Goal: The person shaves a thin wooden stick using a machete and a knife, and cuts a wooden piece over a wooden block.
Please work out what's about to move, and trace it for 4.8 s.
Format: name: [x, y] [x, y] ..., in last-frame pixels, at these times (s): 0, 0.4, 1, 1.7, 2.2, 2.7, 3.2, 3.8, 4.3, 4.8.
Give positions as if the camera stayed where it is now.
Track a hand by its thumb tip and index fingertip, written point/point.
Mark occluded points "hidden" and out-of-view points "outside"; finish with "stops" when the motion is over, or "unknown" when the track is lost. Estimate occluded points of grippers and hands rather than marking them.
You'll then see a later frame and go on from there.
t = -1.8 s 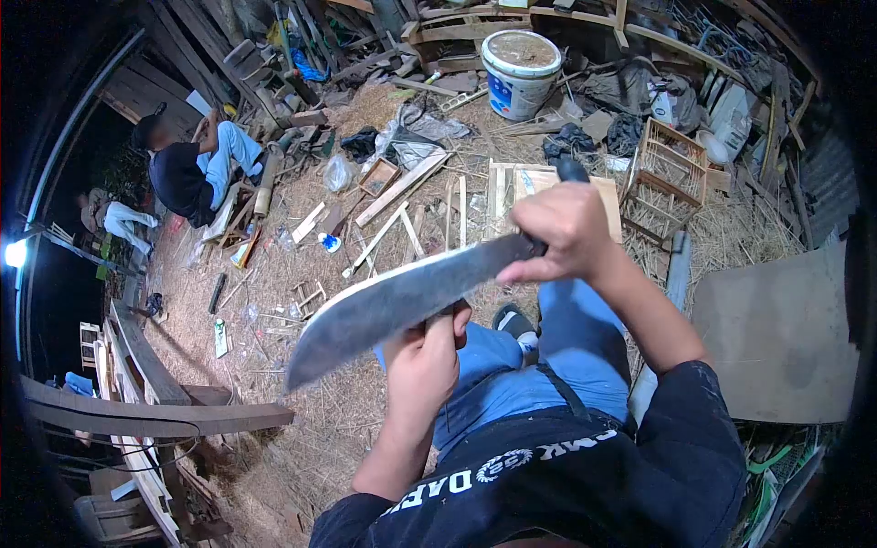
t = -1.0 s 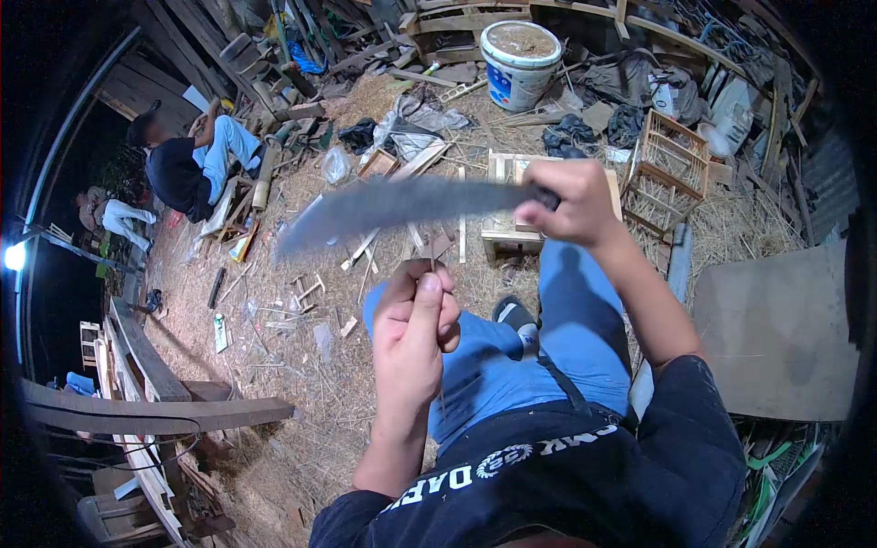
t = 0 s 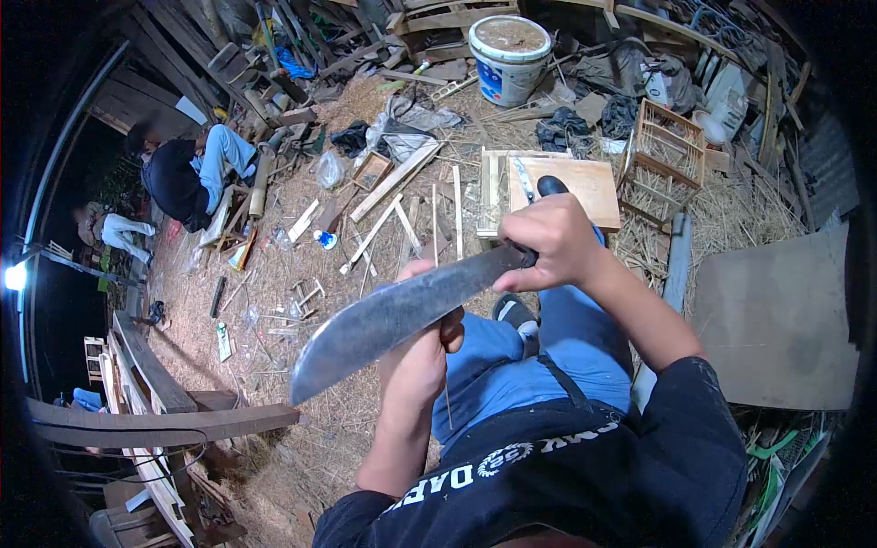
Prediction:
machete with black handle: [422, 297] [431, 171] [445, 142] [452, 115] [418, 259] [410, 290] [432, 216] [443, 163] [430, 269] [429, 246]
left hand: [432, 285]/[444, 274] [439, 282]/[458, 289] [427, 281]/[445, 291] [432, 286]/[452, 298] [436, 287]/[453, 297] [433, 280]/[443, 283] [430, 279]/[445, 284] [429, 278]/[450, 290] [437, 280]/[447, 282] [440, 279]/[449, 276]
right hand: [491, 290]/[529, 246] [518, 208]/[539, 196] [520, 191]/[549, 178] [519, 175]/[544, 177] [489, 258]/[529, 224] [481, 283]/[523, 250] [505, 238]/[542, 218] [518, 208]/[543, 204] [497, 270]/[538, 237] [503, 259]/[540, 237]

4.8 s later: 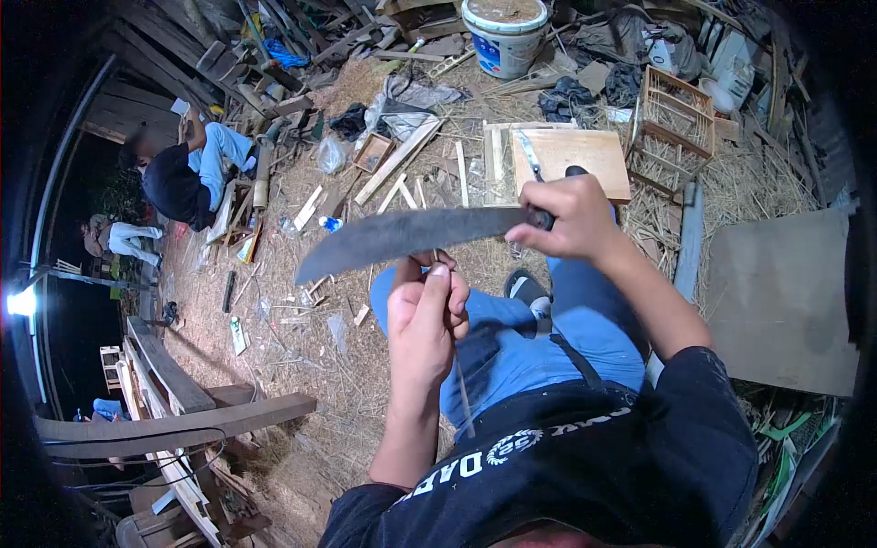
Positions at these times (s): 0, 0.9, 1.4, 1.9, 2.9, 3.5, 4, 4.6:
machete with black handle: [428, 230] [411, 276] [408, 255] [408, 239] [430, 139] [408, 278] [415, 241] [421, 278]
thin wooden stick: [448, 310] [432, 304] [432, 304] [428, 299] [432, 293] [433, 301] [435, 299] [443, 298]
left hand: [439, 266]/[449, 261] [424, 276]/[430, 269] [431, 275]/[440, 273] [428, 275]/[441, 284] [420, 264]/[436, 263] [427, 278]/[428, 270] [433, 265]/[439, 262] [440, 273]/[445, 279]
right hand: [506, 240]/[546, 214] [492, 271]/[537, 235] [490, 259]/[532, 225] [482, 248]/[523, 216] [517, 180]/[540, 191] [485, 274]/[523, 234] [491, 254]/[526, 227] [488, 270]/[517, 231]

